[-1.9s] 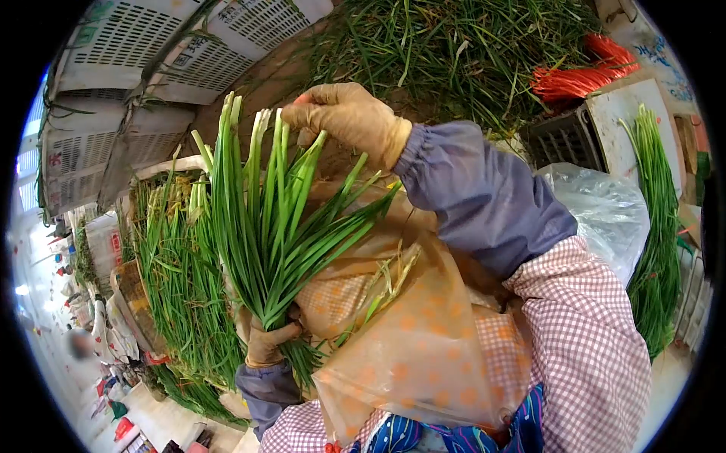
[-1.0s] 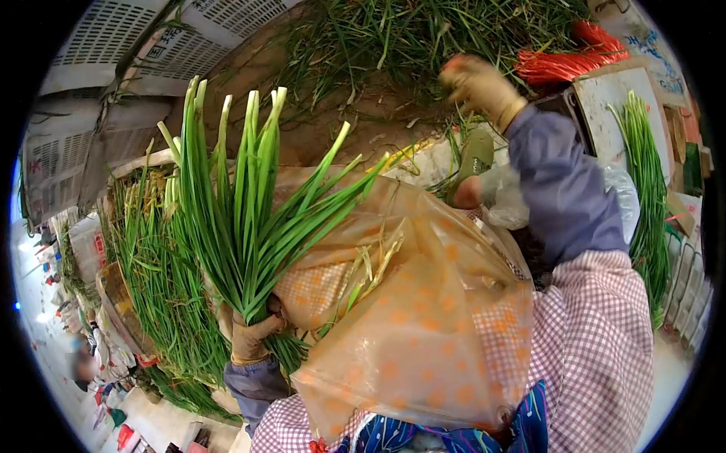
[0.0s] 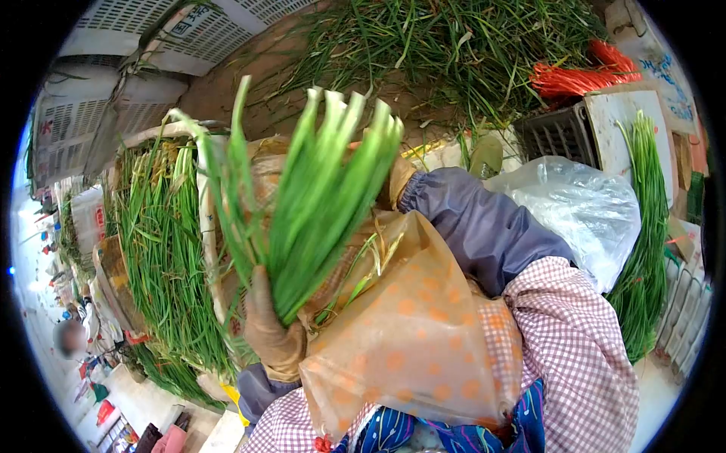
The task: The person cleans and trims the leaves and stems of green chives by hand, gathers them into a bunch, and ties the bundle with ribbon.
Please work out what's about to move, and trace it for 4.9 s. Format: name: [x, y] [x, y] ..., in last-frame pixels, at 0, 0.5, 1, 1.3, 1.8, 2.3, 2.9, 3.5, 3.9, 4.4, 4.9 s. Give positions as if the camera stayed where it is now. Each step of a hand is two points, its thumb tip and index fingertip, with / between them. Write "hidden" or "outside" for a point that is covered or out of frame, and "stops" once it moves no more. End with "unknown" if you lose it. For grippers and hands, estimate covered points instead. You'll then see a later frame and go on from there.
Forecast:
bunch of green chives: [312, 215] [338, 223] [375, 208] [368, 212] [370, 228] [356, 238] [331, 236] [295, 212] [304, 217] [327, 200] [332, 204]
left hand: [292, 301]/[257, 269] [250, 350]/[240, 309] [365, 216]/[349, 167] [341, 216]/[365, 187] [317, 215]/[337, 179] [297, 217]/[316, 182] [297, 216]/[305, 181] [292, 204]/[314, 169] [269, 203]/[300, 158] [272, 200]/[318, 160] [261, 188]/[296, 146]
right hand: [359, 139]/[341, 142] [361, 115]/[325, 127] [371, 112]/[337, 140] [475, 84]/[439, 94] [455, 164]/[441, 154] [438, 160]/[424, 151] [392, 113]/[388, 132] [346, 86]/[347, 92] [339, 80]/[341, 80] [331, 54]/[329, 51] [383, 4]/outside

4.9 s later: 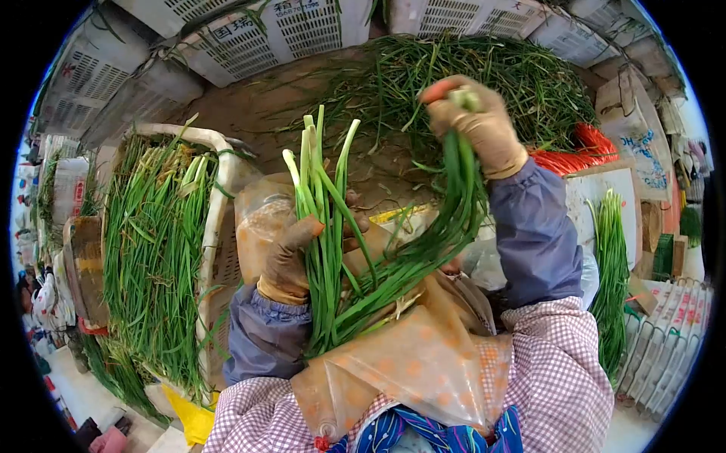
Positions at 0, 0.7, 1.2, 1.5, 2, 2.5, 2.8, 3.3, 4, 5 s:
bunch of green chives: [369, 249] [377, 233] [385, 226] [390, 228] [389, 226] [394, 223] [392, 227] [389, 225] [381, 218] [478, 188]
left hand: [314, 224]/[339, 194] [370, 172]/[371, 168] [397, 160]/[398, 136] [379, 170]/[377, 151] [388, 163]/[386, 149] [375, 179]/[370, 169] [365, 181]/[365, 167] [362, 198]/[367, 160] [337, 166]/[344, 162] [270, 140]/[272, 127]
right hand: [441, 100]/[437, 92] [386, 120]/[383, 109] [388, 124]/[386, 110] [399, 140]/[394, 127] [388, 158]/[387, 149] [431, 115]/[429, 109] [409, 107]/[402, 93] [443, 110]/[440, 103] [416, 111]/[417, 103] [540, 80]/[537, 75]

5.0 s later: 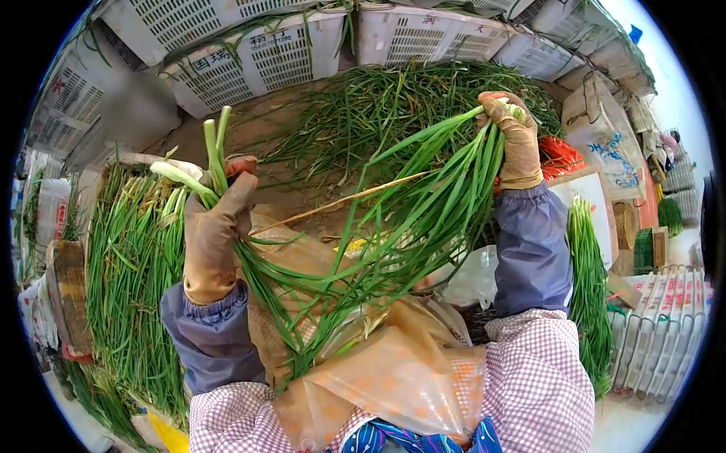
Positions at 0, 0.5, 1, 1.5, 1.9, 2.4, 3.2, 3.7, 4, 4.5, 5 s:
bunch of green chives: [431, 210] [479, 174] [385, 236] [431, 202] [413, 210] [425, 210] [537, 179] [502, 195] [491, 201] [451, 184] [432, 187]
left hand: [244, 175]/[246, 163] [263, 173]/[283, 169] [323, 198]/[333, 194] [298, 191]/[303, 192] [317, 200]/[313, 196] [349, 200]/[352, 195] [320, 124]/[316, 89] [450, 125]/[448, 103] [510, 207]/[497, 108] [474, 180]/[453, 132] [452, 181]/[437, 127]
right hand: [490, 103]/[487, 98] [512, 108]/[510, 106] [359, 159]/[358, 151] [430, 127]/[431, 119] [412, 132]/[407, 126] [395, 148]/[391, 136] [572, 103]/[567, 97] [566, 116]/[556, 110] [515, 120]/[519, 108] [480, 168]/[505, 99] [415, 229]/[457, 169]

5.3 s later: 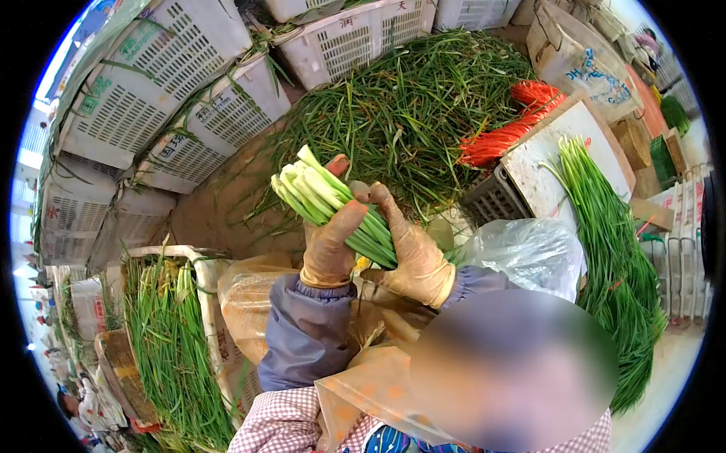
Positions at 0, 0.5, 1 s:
bunch of green chives: [357, 226] [404, 223] [431, 263]
left hand: [360, 212]/[344, 161] [434, 226]/[415, 157] [434, 258]/[433, 218]
right hand: [371, 266]/[388, 183] [402, 256]/[409, 202] [457, 251]/[454, 214]

